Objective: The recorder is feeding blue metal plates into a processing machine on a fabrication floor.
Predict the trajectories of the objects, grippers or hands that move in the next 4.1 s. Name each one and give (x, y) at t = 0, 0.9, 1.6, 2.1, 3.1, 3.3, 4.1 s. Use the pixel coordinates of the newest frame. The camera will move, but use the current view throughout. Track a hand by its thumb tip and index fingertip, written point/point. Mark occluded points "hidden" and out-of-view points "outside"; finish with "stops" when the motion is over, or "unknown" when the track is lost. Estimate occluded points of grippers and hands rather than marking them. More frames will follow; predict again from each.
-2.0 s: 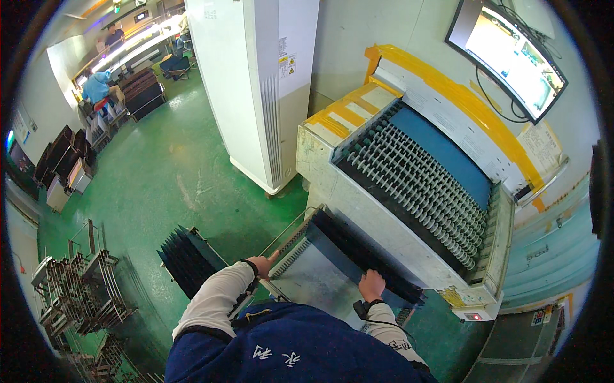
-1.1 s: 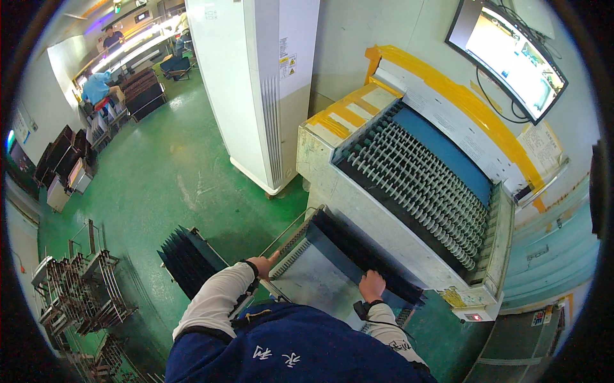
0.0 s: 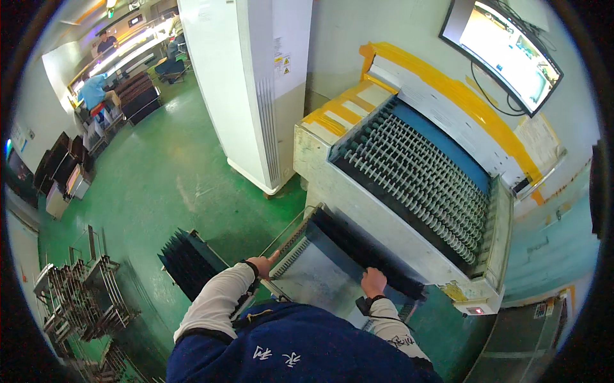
blue metal plate: (361, 260) (439, 211) (443, 193) (456, 177) (463, 168) (464, 163) (464, 163)
right hand: (364, 275)/(367, 275) (438, 261)/(440, 256) (434, 219)/(432, 220) (432, 197)/(427, 197) (418, 195)/(424, 185) (419, 194)/(426, 183) (361, 280)/(370, 268)

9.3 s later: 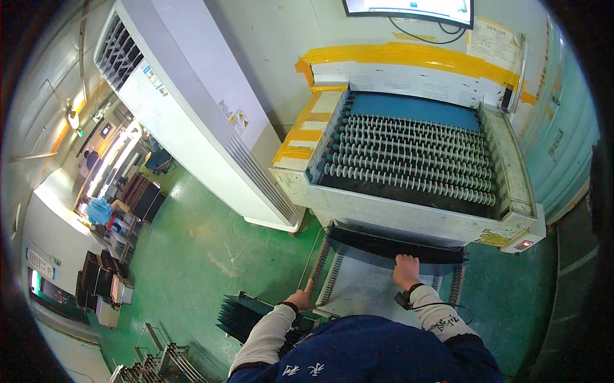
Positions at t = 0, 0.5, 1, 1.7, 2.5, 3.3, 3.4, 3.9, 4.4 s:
blue metal plate: (394, 254) (394, 254) (394, 254) (394, 254) (395, 254) (390, 233) (386, 199) (403, 172) (413, 141)
right hand: (399, 267)/(399, 261) (399, 267)/(398, 261) (399, 267)/(399, 261) (399, 266)/(399, 261) (398, 266)/(399, 261) (430, 235)/(437, 236) (447, 217)/(450, 221) (445, 193)/(445, 193) (435, 161)/(430, 163)

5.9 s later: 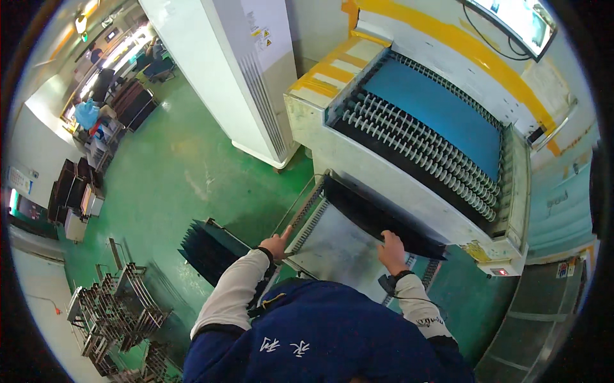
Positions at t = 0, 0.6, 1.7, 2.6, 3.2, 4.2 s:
blue metal plate: (378, 221) (377, 228) (435, 160) (434, 151) (429, 144) (429, 144)
right hand: (379, 244)/(382, 240) (410, 232)/(415, 232) (423, 201)/(416, 202) (421, 191)/(415, 193) (391, 228)/(396, 221) (386, 237)/(389, 225)

